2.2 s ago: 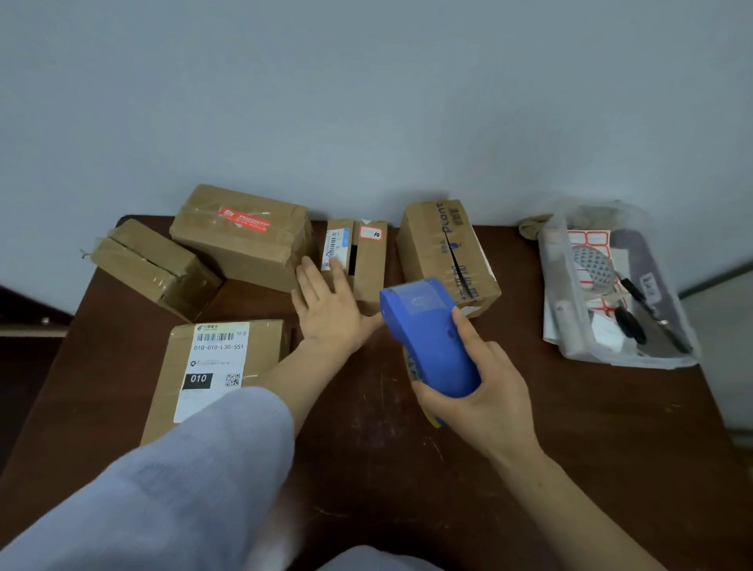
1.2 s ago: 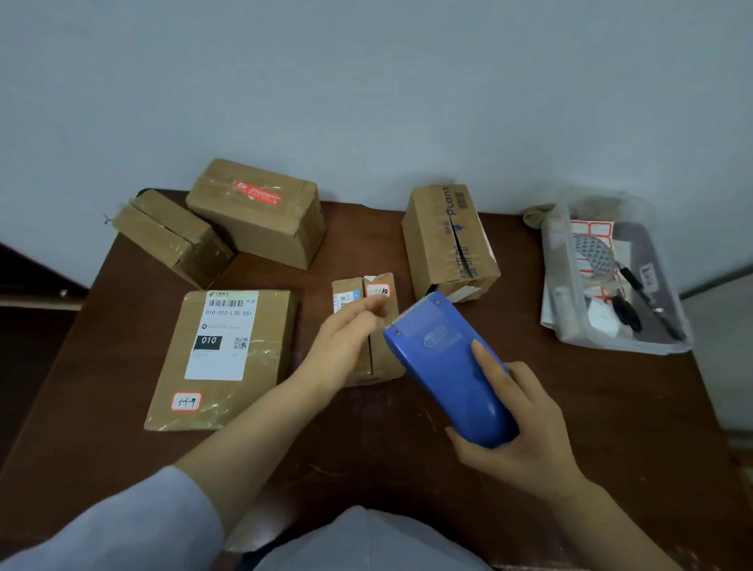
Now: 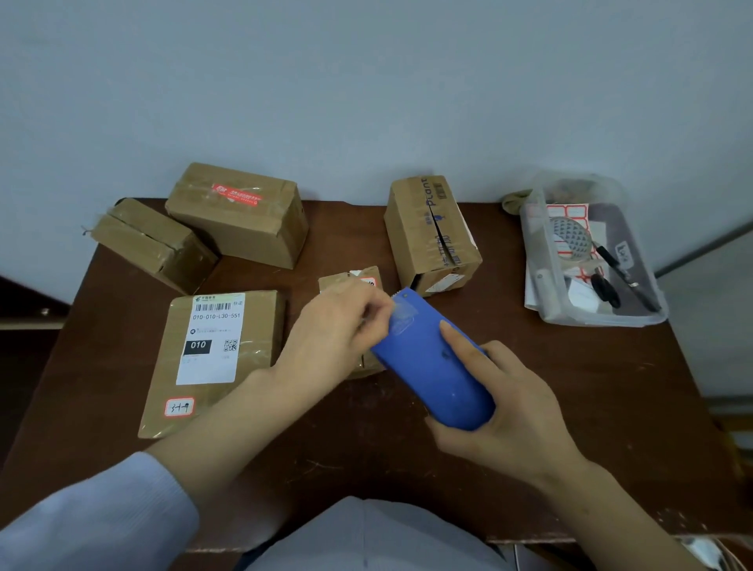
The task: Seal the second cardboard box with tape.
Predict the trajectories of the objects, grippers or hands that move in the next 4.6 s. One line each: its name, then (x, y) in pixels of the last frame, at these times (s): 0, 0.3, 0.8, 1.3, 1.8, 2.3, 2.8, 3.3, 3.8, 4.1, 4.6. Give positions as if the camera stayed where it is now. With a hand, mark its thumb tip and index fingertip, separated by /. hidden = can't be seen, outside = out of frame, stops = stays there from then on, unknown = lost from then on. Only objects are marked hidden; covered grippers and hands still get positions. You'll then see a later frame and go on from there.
blue tape dispenser with yellowish tape roll: (431, 359) (410, 359) (366, 324) (356, 319) (355, 316) (352, 313) (348, 309) (349, 308) (349, 316) (348, 328) (357, 399)
left hand: (384, 305)/(384, 315) (334, 270)/(349, 288) (346, 262)/(344, 265) (350, 258)/(347, 260) (341, 258)/(340, 261) (341, 267)/(337, 269) (348, 274)/(334, 256) (350, 268)/(357, 264) (354, 277)/(357, 271) stops
right hand: (427, 426)/(438, 324) (405, 423)/(428, 317) (338, 370)/(393, 285) (331, 364)/(385, 295) (329, 351)/(377, 294) (328, 348)/(376, 290) (327, 346)/(375, 282) (327, 339)/(376, 280) (328, 341)/(373, 276) (320, 364)/(368, 288) (323, 457)/(375, 363)

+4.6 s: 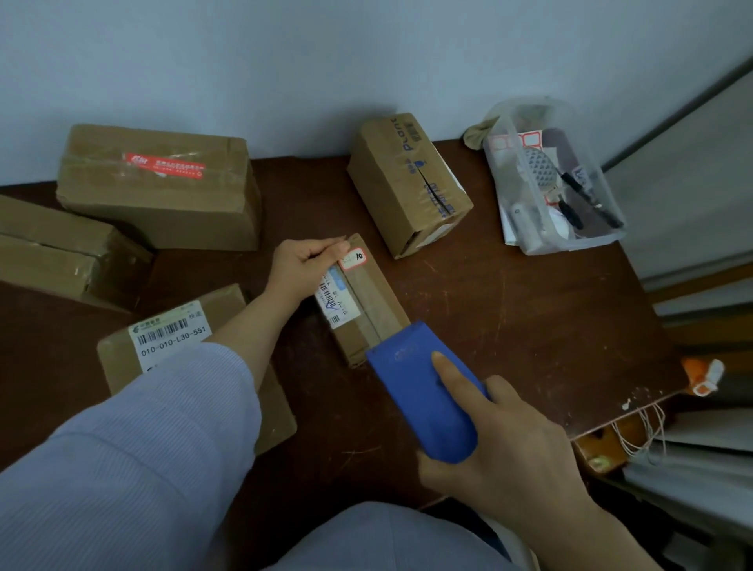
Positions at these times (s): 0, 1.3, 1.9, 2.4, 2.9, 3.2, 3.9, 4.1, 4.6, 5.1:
blue tape dispenser with yellowish tape roll: (427, 390) (442, 424) (416, 405) (419, 383) (413, 369) (440, 365) (492, 316) (488, 319) (479, 315) (465, 313)
small cardboard box with white and blue label: (359, 300) (354, 304) (351, 306) (332, 307) (321, 304) (317, 275) (324, 302) (321, 301) (332, 302) (334, 307)
left hand: (342, 248)/(340, 239) (396, 329)/(409, 298) (352, 359)/(409, 294) (364, 361)/(399, 309) (355, 356)/(384, 296) (362, 319)/(383, 249) (387, 297)/(366, 259) (378, 323)/(367, 298) (370, 326)/(370, 259) (387, 322)/(280, 240)
right hand: (422, 465)/(424, 344) (423, 481)/(445, 371) (375, 413)/(408, 367) (386, 410)/(411, 354) (379, 383)/(403, 337) (391, 375)/(426, 343) (473, 316)/(484, 252) (473, 322)/(476, 256) (469, 322)/(462, 255) (455, 321)/(449, 252)

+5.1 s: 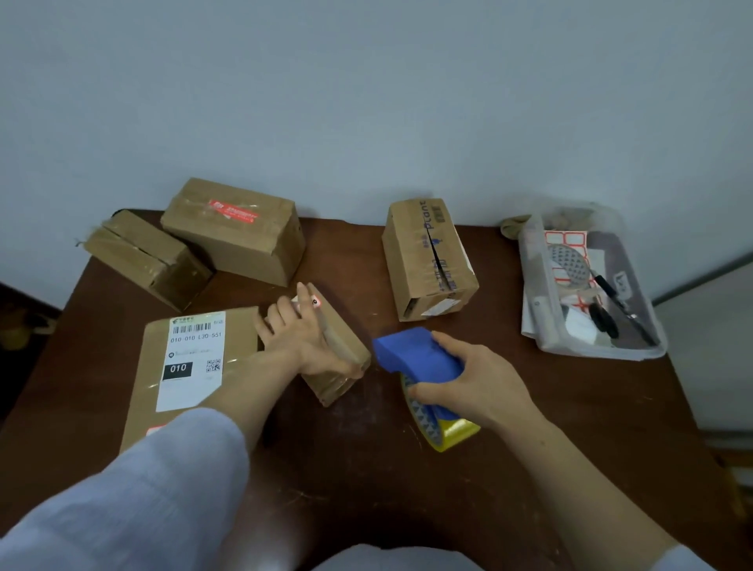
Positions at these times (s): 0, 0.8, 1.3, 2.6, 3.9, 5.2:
blue tape dispenser with yellowish tape roll: (427, 381) (415, 372) (425, 371) (441, 417) (438, 392) (376, 424)
left hand: (364, 373)/(297, 280) (362, 386)/(322, 288) (360, 388)/(309, 288) (377, 327)/(403, 344) (394, 322)/(399, 334) (385, 310)/(378, 314)
right hand: (408, 384)/(430, 321) (396, 376)/(421, 316) (406, 373)/(433, 312) (446, 488)/(464, 379) (423, 460)/(466, 356) (320, 466)/(422, 388)

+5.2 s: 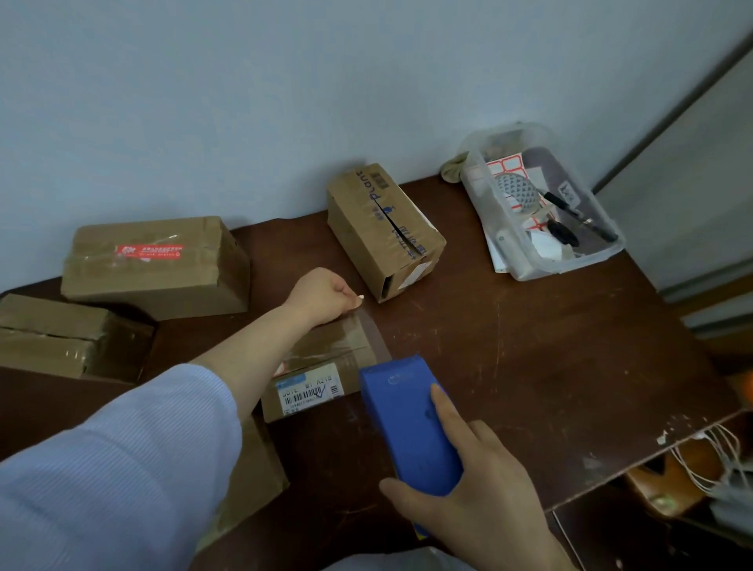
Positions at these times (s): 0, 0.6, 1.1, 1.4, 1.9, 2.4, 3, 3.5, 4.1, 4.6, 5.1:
blue tape dispenser with yellowish tape roll: (412, 429) (411, 429) (410, 431) (410, 424) (423, 456) (425, 436) (418, 388) (429, 387) (418, 369) (457, 343) (466, 341)
small cardboard box with white and blue label: (318, 370) (318, 370) (318, 370) (314, 373) (317, 376) (321, 384) (309, 369) (306, 367) (306, 364) (305, 358) (321, 356)
left hand: (362, 299)/(356, 305) (364, 302)/(360, 307) (356, 313)/(366, 298) (347, 412)/(364, 311) (351, 404)/(366, 309) (371, 381)/(359, 305) (359, 376)/(326, 284) (356, 374)/(323, 282) (359, 373)/(318, 284) (382, 344)/(318, 289) (389, 340)/(331, 287)
right hand: (372, 498)/(443, 372) (388, 500)/(438, 377) (392, 495)/(439, 377) (384, 472)/(432, 371) (396, 508)/(432, 396) (402, 482)/(427, 380) (401, 431)/(412, 335) (420, 427)/(416, 332) (378, 392)/(400, 346) (435, 346)/(429, 292) (455, 350)/(459, 291)

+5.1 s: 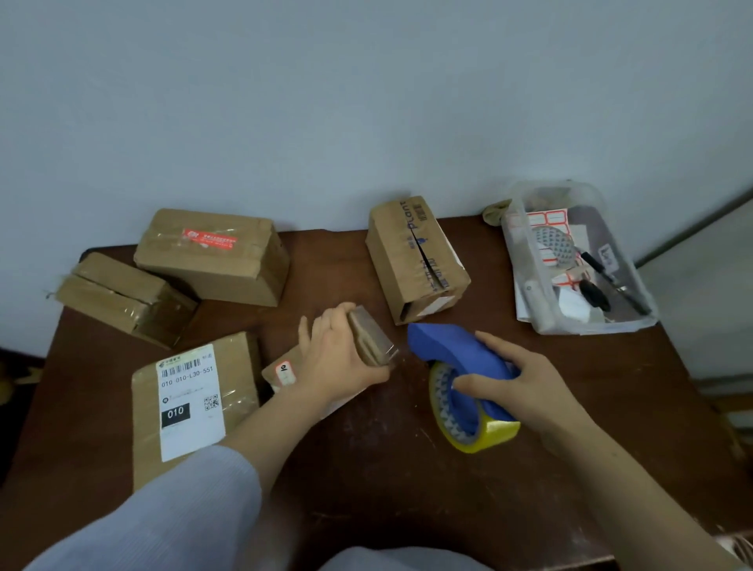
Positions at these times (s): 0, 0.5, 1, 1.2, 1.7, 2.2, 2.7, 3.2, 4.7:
blue tape dispenser with yellowish tape roll: (466, 379) (401, 349) (388, 353) (384, 353) (382, 351) (386, 352) (387, 356) (394, 354) (413, 375)
small cardboard box with white and blue label: (329, 361) (327, 345) (328, 350) (326, 351) (323, 351) (325, 351) (324, 357) (334, 363) (331, 353)
left hand: (395, 362)/(354, 301) (365, 386)/(300, 298) (303, 343)/(288, 314) (304, 342)/(289, 319) (316, 326)/(294, 288) (342, 324)/(317, 305) (358, 328)/(322, 293) (298, 281)/(308, 268) (366, 336)/(315, 283)
right hand: (452, 385)/(471, 331) (383, 376)/(411, 297) (365, 375)/(400, 296) (361, 376)/(395, 297) (360, 375)/(393, 298) (362, 374)/(396, 299) (362, 376)/(396, 301) (370, 370)/(406, 298) (392, 388)/(428, 322)

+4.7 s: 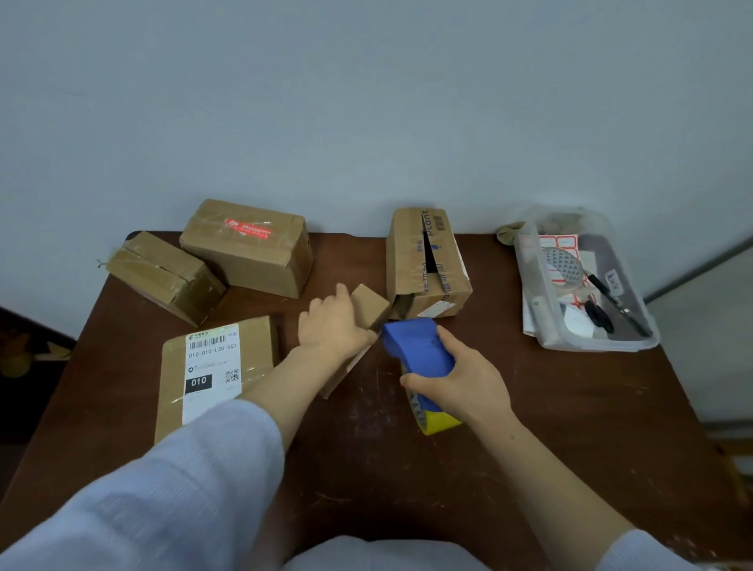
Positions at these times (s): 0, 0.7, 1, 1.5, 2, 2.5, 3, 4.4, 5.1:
blue tape dispenser with yellowish tape roll: (422, 365) (429, 349) (432, 363) (430, 353) (476, 347) (511, 338) (522, 309) (482, 352) (467, 351)
small cardboard box with white and blue label: (349, 337) (346, 318) (341, 327) (354, 337) (390, 315) (397, 314) stops
left hand: (381, 328)/(339, 276) (343, 335)/(314, 277) (335, 309)/(325, 271) (375, 373)/(340, 264) (398, 341)/(381, 245) (407, 342)/(393, 244) (436, 192)/(451, 267) (393, 234)/(385, 250) (393, 249)/(380, 267)
right hand: (403, 373)/(440, 320) (410, 362)/(445, 300) (418, 375)/(442, 307) (417, 368)/(443, 299) (457, 355)/(492, 293) (507, 344)/(523, 289) (543, 354)/(546, 260) (466, 384)/(502, 297) (447, 391)/(489, 308)

